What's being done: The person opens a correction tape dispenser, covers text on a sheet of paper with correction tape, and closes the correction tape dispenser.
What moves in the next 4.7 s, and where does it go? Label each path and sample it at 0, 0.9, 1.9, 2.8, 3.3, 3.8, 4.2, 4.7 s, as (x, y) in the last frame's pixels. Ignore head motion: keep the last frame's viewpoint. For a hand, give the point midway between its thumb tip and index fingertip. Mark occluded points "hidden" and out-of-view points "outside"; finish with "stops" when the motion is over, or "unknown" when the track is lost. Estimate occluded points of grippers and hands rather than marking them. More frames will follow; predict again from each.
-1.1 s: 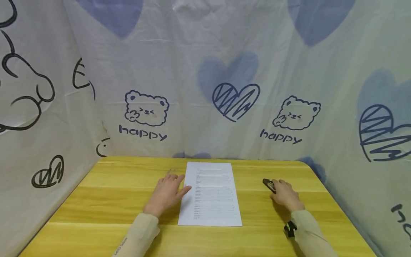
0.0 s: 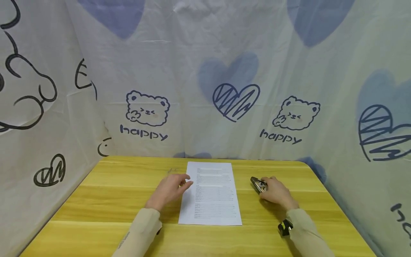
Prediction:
black and yellow correction tape dispenser: (260, 186) (236, 185) (217, 189) (219, 180) (221, 178) stops
small dark dispenser cap: (253, 179) (227, 179) (207, 184) (205, 177) (207, 178) (205, 180) (206, 179) (206, 176)
left hand: (191, 180) (196, 175) (206, 179) (208, 173) (210, 173) (209, 177) (208, 176) (208, 173)
right hand: (256, 184) (232, 183) (213, 187) (212, 175) (215, 170) stops

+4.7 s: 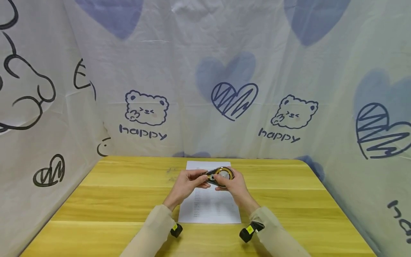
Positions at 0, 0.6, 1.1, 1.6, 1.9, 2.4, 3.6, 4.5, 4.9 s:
black and yellow correction tape dispenser: (221, 176) (220, 177) (223, 176) (227, 175) (226, 176) (227, 176) (222, 181) (218, 185) (217, 186)
small dark dispenser cap: (205, 175) (204, 177) (195, 175) (189, 176) (185, 181) (173, 183) (157, 188) (156, 191) (156, 193)
left hand: (207, 172) (206, 175) (200, 172) (194, 175) (190, 179) (179, 182) (162, 190) (185, 187) (194, 191)
right hand: (214, 171) (213, 173) (217, 170) (221, 171) (220, 173) (221, 175) (216, 180) (212, 186) (210, 187)

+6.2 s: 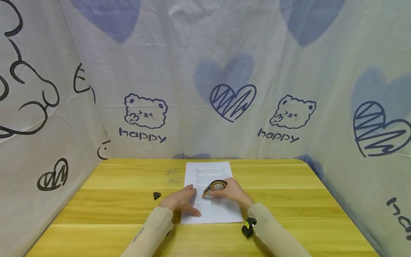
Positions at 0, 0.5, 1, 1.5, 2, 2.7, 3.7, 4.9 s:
right hand: (210, 188) (209, 189) (207, 190) (208, 191) (209, 191) (211, 190) (215, 190) (220, 191)

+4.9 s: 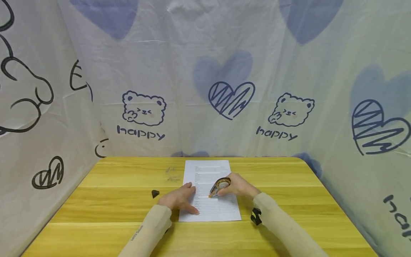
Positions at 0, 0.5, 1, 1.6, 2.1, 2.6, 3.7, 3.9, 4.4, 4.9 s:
black and yellow correction tape dispenser: (220, 186) (221, 186) (221, 186) (223, 187) (225, 186) (227, 187) (229, 186) (230, 187) stops
right hand: (218, 189) (219, 189) (219, 189) (222, 189) (224, 189) (226, 189) (227, 189) (227, 189) stops

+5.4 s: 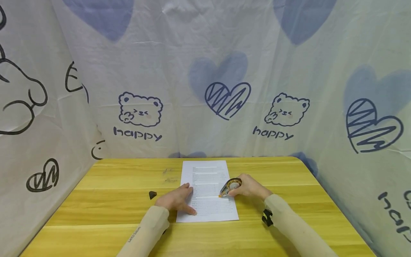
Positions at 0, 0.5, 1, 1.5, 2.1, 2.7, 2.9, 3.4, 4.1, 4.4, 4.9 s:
small dark dispenser cap: (152, 194) (152, 194) (152, 194) (152, 194) (152, 194) hidden hidden hidden hidden (158, 189) (168, 186)
right hand: (228, 189) (229, 189) (228, 188) (228, 188) (226, 186) (223, 186) (223, 187) (221, 187) (221, 184) stops

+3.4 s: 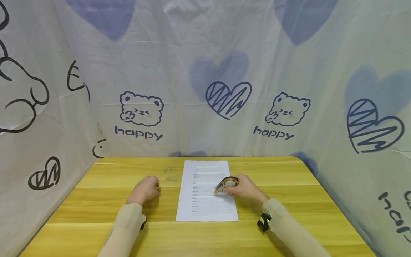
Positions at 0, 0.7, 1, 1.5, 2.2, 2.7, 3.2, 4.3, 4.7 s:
black and yellow correction tape dispenser: (227, 183) (227, 182) (227, 182) (226, 180) (224, 178) (221, 178) (219, 180) (218, 180) (216, 182)
small dark dispenser cap: hidden hidden (158, 187) (168, 185) (183, 182) (197, 180) (205, 181) stops
left hand: (161, 187) (158, 188) (162, 189) (174, 186) (189, 181) (201, 178) (207, 180) (208, 180) (207, 175)
right hand: (221, 186) (221, 183) (220, 182) (219, 181) (218, 178) (217, 178) (215, 179) (213, 179) (209, 179)

